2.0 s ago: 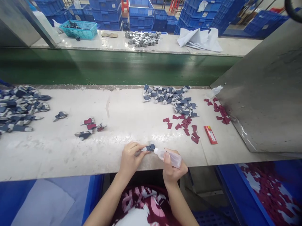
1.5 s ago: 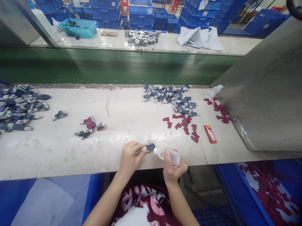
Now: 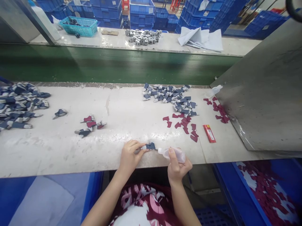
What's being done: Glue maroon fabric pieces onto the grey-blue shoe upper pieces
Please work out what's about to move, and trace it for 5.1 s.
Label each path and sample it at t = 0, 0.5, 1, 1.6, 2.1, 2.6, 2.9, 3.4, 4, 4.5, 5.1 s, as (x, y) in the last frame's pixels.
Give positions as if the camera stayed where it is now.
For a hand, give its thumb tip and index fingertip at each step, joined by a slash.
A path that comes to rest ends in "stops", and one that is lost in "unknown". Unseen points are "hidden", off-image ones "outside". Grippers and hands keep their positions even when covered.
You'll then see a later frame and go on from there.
clear plastic glue bottle: (173, 154) (176, 155) (177, 139) (162, 133) stops
grey-blue shoe upper piece: (150, 146) (150, 146) (148, 144) (146, 142) (142, 141) (158, 148) (159, 150) (160, 152) (163, 155) (163, 153) (157, 160)
maroon fabric piece: (166, 119) (166, 119) (166, 119) (166, 119) (173, 113) (164, 153) (161, 154) (163, 156) (167, 160) (163, 159) (159, 157)
left hand: (148, 147)/(147, 146) (148, 147)/(147, 146) (147, 146)/(146, 144) (144, 144)/(144, 142) (141, 144)/(140, 139) (154, 153)/(154, 146) (156, 157)/(157, 149) (163, 157)/(158, 149) (167, 163)/(162, 153) (160, 158)/(165, 153) (155, 160)/(159, 154)
right hand: (170, 148)/(169, 158) (173, 149)/(171, 154) (169, 140)/(178, 136) (169, 123)/(167, 118) (175, 113)/(171, 114) (166, 156)/(166, 154) (164, 155)/(164, 153) (168, 157)/(169, 151) (168, 157)/(163, 151) (165, 153)/(159, 151) (166, 157)/(161, 160)

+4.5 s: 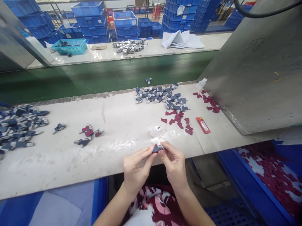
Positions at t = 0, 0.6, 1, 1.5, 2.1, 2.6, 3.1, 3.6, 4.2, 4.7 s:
clear plastic glue bottle: (155, 131) (155, 131) (155, 131) (155, 131) (155, 131) (156, 134) (158, 137) (179, 151) (169, 152) (169, 152)
grey-blue shoe upper piece: (157, 149) (153, 156) (152, 157) (144, 158) (123, 137) (110, 124) stops
grey-blue shoe upper piece: (148, 80) (148, 80) (148, 80) (148, 80) (148, 80) (113, 86) (104, 91) (147, 126) (137, 146) (147, 146)
maroon fabric piece: (156, 154) (153, 153) (153, 154) (142, 154) (122, 135) (110, 123) stops
left hand: (154, 154)/(157, 148) (150, 157)/(153, 150) (152, 157)/(152, 152) (142, 158)/(141, 156) (107, 106)/(115, 102) (115, 92)/(116, 88) (113, 80)/(111, 75) (149, 121)/(148, 126) (139, 148)/(139, 145) (147, 149)/(147, 146)
right hand: (158, 149)/(153, 148) (160, 152)/(155, 155) (157, 154)/(156, 155) (148, 153)/(141, 157) (144, 144)/(146, 134) (149, 141)/(149, 131) (152, 141)/(151, 133) (170, 148)/(177, 145) (163, 150)/(165, 145) (163, 149)/(164, 147)

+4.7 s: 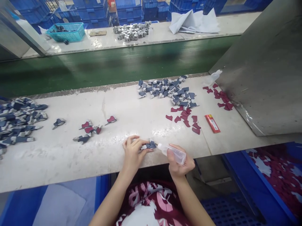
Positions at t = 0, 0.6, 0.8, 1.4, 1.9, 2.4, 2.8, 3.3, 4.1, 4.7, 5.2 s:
clear plastic glue bottle: (173, 153) (173, 152) (174, 153) (180, 156) (170, 153) (172, 153) (177, 155) (164, 129) (154, 124) stops
grey-blue shoe upper piece: (150, 146) (150, 145) (150, 145) (149, 145) (148, 145) (149, 145) (149, 146) (150, 145) (170, 146) (153, 147) (148, 146)
maroon fabric piece: (169, 117) (169, 117) (169, 117) (169, 117) (169, 117) (169, 117) (169, 117) (169, 117) (169, 117) (167, 128) (164, 141)
right hand: (168, 149)/(168, 147) (168, 149)/(168, 147) (169, 149)/(169, 146) (175, 152)/(174, 150) (164, 149)/(164, 147) (168, 148)/(166, 149) (172, 149)/(171, 150) (161, 131)/(171, 121) (166, 117)/(165, 118) (169, 119)/(164, 120) (165, 141)/(162, 142)

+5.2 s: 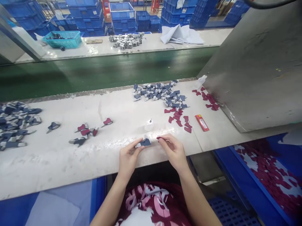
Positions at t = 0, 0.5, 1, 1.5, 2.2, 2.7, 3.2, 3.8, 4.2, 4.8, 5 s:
grey-blue shoe upper piece: (144, 143) (144, 143) (140, 143) (140, 142) (144, 142) (145, 144) (146, 144) (146, 148) (148, 152) stops
maroon fabric piece: (171, 119) (171, 119) (171, 119) (170, 119) (158, 142) (149, 143) (148, 144) (149, 148) (151, 153) stops
left hand: (144, 146)/(143, 139) (143, 146)/(143, 140) (139, 145)/(140, 141) (139, 145)/(139, 140) (144, 146)/(143, 140) (148, 148)/(146, 142) (150, 149)/(147, 142) (150, 152)/(147, 145) (153, 155)/(150, 149) (152, 157)/(152, 152) (151, 157)/(152, 150)
right hand: (159, 139)/(157, 140) (156, 140)/(155, 137) (158, 136)/(158, 134) (168, 120)/(168, 118) (161, 139)/(159, 141) (152, 141)/(152, 143) (153, 143)/(152, 144) (151, 147)/(149, 141) (153, 152)/(151, 148) stops

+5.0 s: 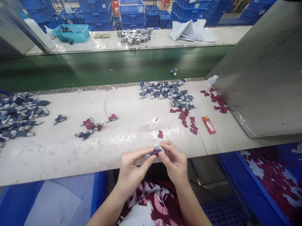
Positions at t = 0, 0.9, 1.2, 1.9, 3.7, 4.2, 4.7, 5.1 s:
clear plastic glue bottle: (154, 123) (154, 123) (154, 123) (154, 123) hidden hidden (183, 149) (173, 149)
grey-blue shoe upper piece: (155, 151) (154, 148) (154, 153) (157, 156) hidden hidden (111, 127) (111, 127)
grey-blue shoe upper piece: (174, 72) (174, 72) (174, 72) (174, 72) hidden hidden (147, 140) (141, 140)
maroon fabric piece: (157, 154) (156, 147) (157, 151) (159, 154) hidden hidden (110, 126) (110, 126)
right hand: (158, 152)/(156, 147) (155, 147)/(154, 143) (156, 154)/(158, 149) (159, 154)/(163, 153) unknown

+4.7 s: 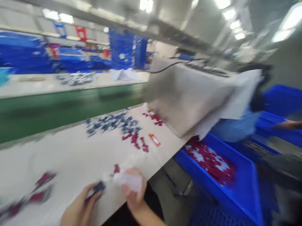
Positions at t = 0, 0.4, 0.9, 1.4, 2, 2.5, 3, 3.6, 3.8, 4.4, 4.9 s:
clear plastic glue bottle: (128, 181) (125, 185) (116, 184) (113, 185) (116, 184) (120, 184) (114, 186) (113, 187) (113, 188) (121, 185) (119, 165)
grey-blue shoe upper piece: (97, 189) (88, 194) (88, 193) (87, 193) (87, 193) (88, 195) (87, 196) stops
left hand: (97, 195)/(99, 189) (91, 194)/(93, 193) stops
right hand: (120, 183)/(123, 172) (119, 186)/(123, 180) (110, 186)/(115, 181) (108, 186)/(112, 181) (110, 185)/(113, 180) (114, 183)/(116, 181) (108, 187)/(111, 184) (106, 189)/(108, 185) (106, 189)/(108, 186) (115, 183)/(118, 184) (115, 170)/(128, 163)

